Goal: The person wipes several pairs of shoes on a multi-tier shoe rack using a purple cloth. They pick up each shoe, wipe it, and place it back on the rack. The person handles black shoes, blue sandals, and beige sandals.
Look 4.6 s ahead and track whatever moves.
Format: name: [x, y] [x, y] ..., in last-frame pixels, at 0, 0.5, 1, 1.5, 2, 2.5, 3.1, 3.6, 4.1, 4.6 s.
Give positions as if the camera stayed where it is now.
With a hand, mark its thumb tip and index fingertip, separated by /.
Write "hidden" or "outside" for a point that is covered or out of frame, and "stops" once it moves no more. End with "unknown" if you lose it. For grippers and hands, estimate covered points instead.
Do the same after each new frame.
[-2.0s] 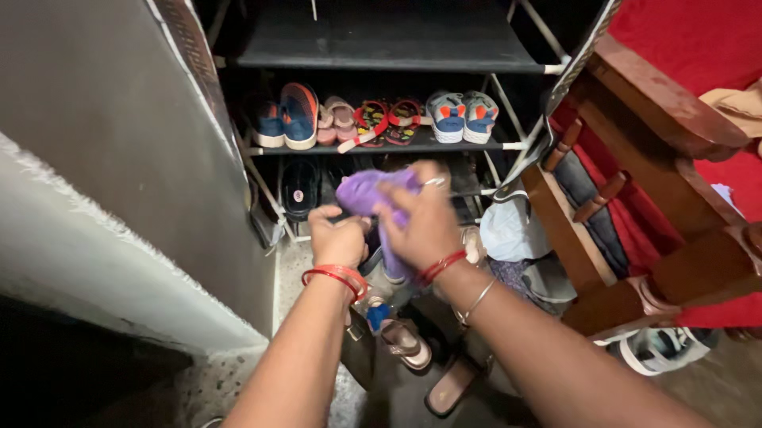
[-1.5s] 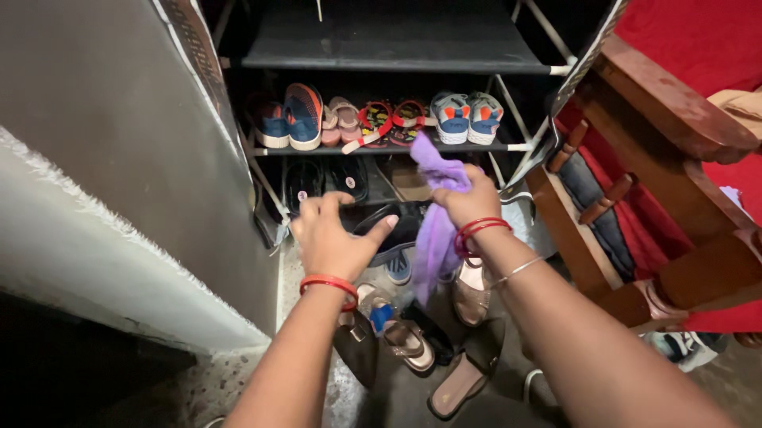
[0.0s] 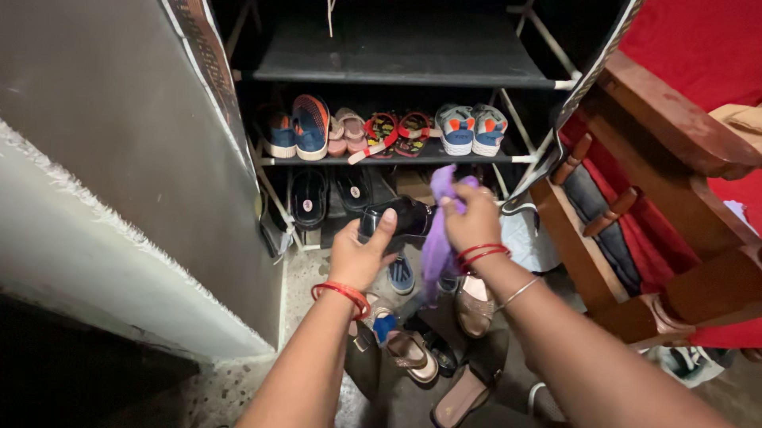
purple cloth: [442, 228] [437, 236] [416, 233] [370, 224] [368, 212] [417, 203] [403, 210] [407, 209] [404, 224] [424, 238]
glossy black shoe: [399, 220] [400, 222] [386, 225] [378, 247] [380, 242] [388, 224] [377, 224] [381, 216] [375, 212] [392, 232]
left hand: [390, 215]/[390, 229] [415, 249]/[391, 211] [400, 251]/[376, 212] [399, 254]/[384, 215] [393, 257]/[381, 213] [393, 242]/[379, 206] [384, 230]/[371, 209] [384, 222]/[373, 209] [375, 215]/[358, 200] [365, 203]/[404, 230]
right hand: [445, 201]/[451, 190] [437, 184]/[448, 184] [416, 214]/[416, 194] [404, 245]/[379, 235] [410, 232]/[380, 218] [439, 214]/[416, 196] [426, 219]/[402, 196] [430, 217]/[409, 194] [417, 212]/[407, 188] [412, 208]/[409, 188]

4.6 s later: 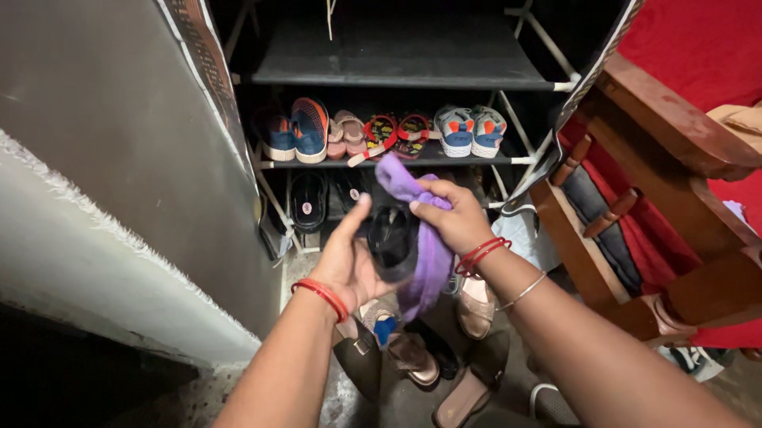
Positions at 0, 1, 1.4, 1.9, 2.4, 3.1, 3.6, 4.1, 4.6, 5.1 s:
purple cloth: [424, 238] [433, 250] [401, 180] [418, 242] [416, 201] [390, 232] [378, 218] [422, 233] [399, 211] [339, 206]
glossy black shoe: [392, 232] [374, 221] [363, 213] [377, 212] [378, 216] [384, 264] [382, 281] [395, 269] [388, 271] [368, 277]
left hand: [364, 203]/[403, 230] [330, 189]/[336, 195] [355, 192]/[349, 202] [373, 207]/[365, 205] [372, 202]/[366, 209] [347, 208]/[357, 222] [333, 203]/[374, 217] [359, 196]/[399, 220] [348, 192]/[370, 219] [326, 200]/[351, 208]
right hand: [411, 207]/[408, 188] [422, 229]/[417, 206] [412, 234]/[390, 196] [431, 217]/[415, 176] [424, 227]/[410, 179] [409, 246]/[374, 216] [393, 253]/[363, 235] [413, 212]/[400, 192] [398, 219]/[386, 201] [392, 252]/[345, 231]

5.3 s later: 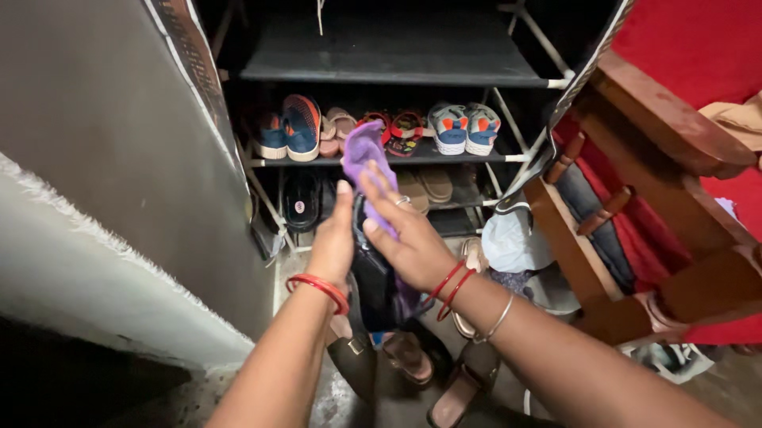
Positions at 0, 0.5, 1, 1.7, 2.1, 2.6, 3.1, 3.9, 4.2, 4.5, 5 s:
purple cloth: [367, 172] [358, 208] [364, 192] [352, 215] [381, 227] [372, 269] [385, 241] [406, 194] [387, 210] [405, 188] [413, 197]
glossy black shoe: [373, 271] [353, 269] [360, 255] [353, 268] [372, 260] [306, 223] [333, 204] [385, 245] [361, 222] [379, 235] [392, 255]
left hand: [341, 185]/[357, 211] [310, 186]/[340, 211] [312, 178]/[342, 213] [306, 183]/[344, 200] [334, 177]/[357, 195] [229, 196]/[283, 191] [340, 183]/[325, 189] [365, 193]/[403, 247] [325, 175]/[380, 215] [356, 181]/[398, 226] [402, 216]/[400, 221]
right hand: [371, 225]/[362, 176] [367, 254]/[347, 219] [376, 217]/[368, 188] [366, 251]/[344, 222] [381, 225]/[366, 201] [365, 267]/[357, 227] [401, 215]/[389, 198] [438, 218]/[402, 179] [417, 231]/[387, 186] [432, 217]/[400, 176] [444, 223]/[409, 181]

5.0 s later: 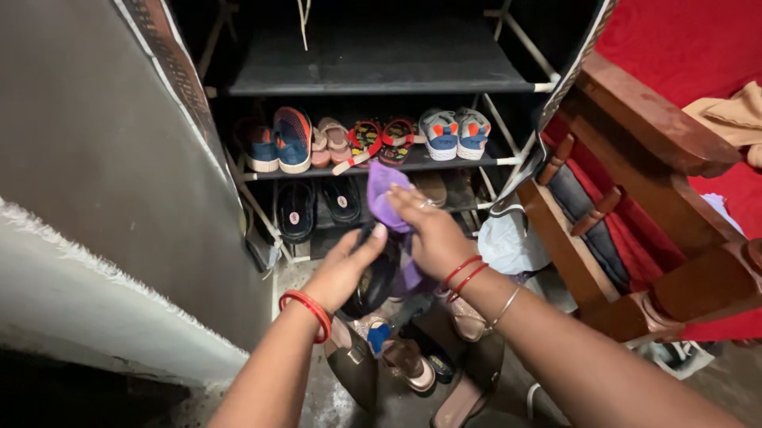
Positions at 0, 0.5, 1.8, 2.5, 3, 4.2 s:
purple cloth: [391, 208] [390, 190] [404, 198] [385, 186] [395, 211] [448, 164]
glossy black shoe: [374, 269] [372, 259] [400, 259] [384, 247] [386, 259] [362, 110]
left hand: [380, 230]/[381, 233] [373, 215]/[385, 229] [399, 214]/[408, 240] [381, 198]/[385, 209] [382, 204]/[400, 239] [322, 64]/[373, 98]
right hand: [424, 232]/[385, 193] [419, 220]/[384, 175] [433, 228]/[398, 188] [420, 225]/[382, 190] [419, 223]/[385, 191] [431, 130]/[416, 66]

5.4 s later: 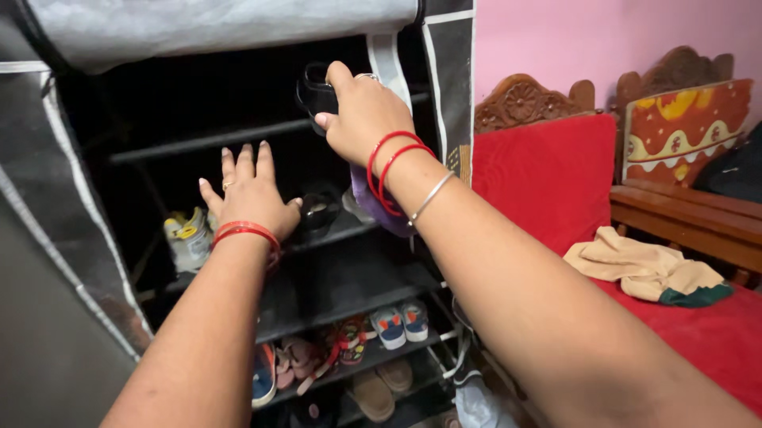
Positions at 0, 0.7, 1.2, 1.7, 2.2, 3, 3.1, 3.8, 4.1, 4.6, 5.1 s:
purple cloth: [375, 202] [368, 173] [416, 135] [423, 179] outside outside outside outside outside outside outside
glossy black shoe: [316, 95] [330, 70] hidden hidden hidden hidden hidden hidden hidden hidden hidden
left hand: [300, 207]/[260, 142] [269, 174]/[242, 138] [271, 178]/[256, 107] [283, 202]/[263, 127] [349, 383]/[332, 340] outside outside outside outside outside outside
right hand: [321, 119]/[337, 81] [329, 86]/[341, 57] [325, 101]/[332, 47] [348, 133]/[349, 121] [348, 369]/[337, 340] outside outside outside outside outside outside

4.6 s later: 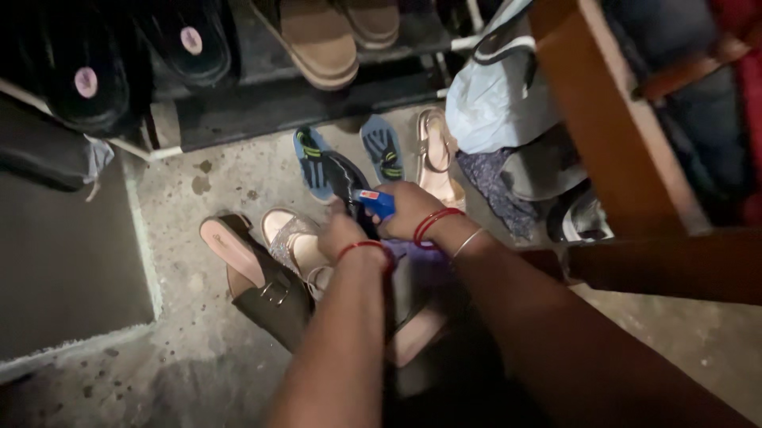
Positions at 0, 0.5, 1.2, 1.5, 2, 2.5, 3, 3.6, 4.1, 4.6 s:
purple cloth: [417, 259] [410, 226] [444, 315] [411, 331] [394, 304] [192, 63] [191, 73] [223, 12] [335, 113] [360, 86]
glossy black shoe: [349, 190] [285, 113] [242, 141] [231, 159] [265, 154] [223, 133] [227, 118] [230, 84] [281, 83] [301, 100]
spray bottle with blue nozzle: [385, 212] [305, 169] hidden hidden [319, 421] hidden hidden hidden hidden hidden
left hand: [340, 195]/[351, 204] [267, 131]/[211, 142] [204, 194]/[71, 116] [206, 201]/[110, 158] [240, 183]/[203, 171] [252, 156]/[190, 123] [252, 115]/[176, 91] [239, 111]/[146, 59] [254, 117]/[149, 61] [261, 117]/[166, 62]
right hand: [383, 230]/[375, 214] [339, 169]/[326, 134] [372, 209]/[367, 184] [329, 269]/[319, 232] [346, 271]/[326, 228] [192, 114]/[197, 50] [250, 82]/[219, 42] [280, 47]/[269, 28] outside [400, 6]/outside

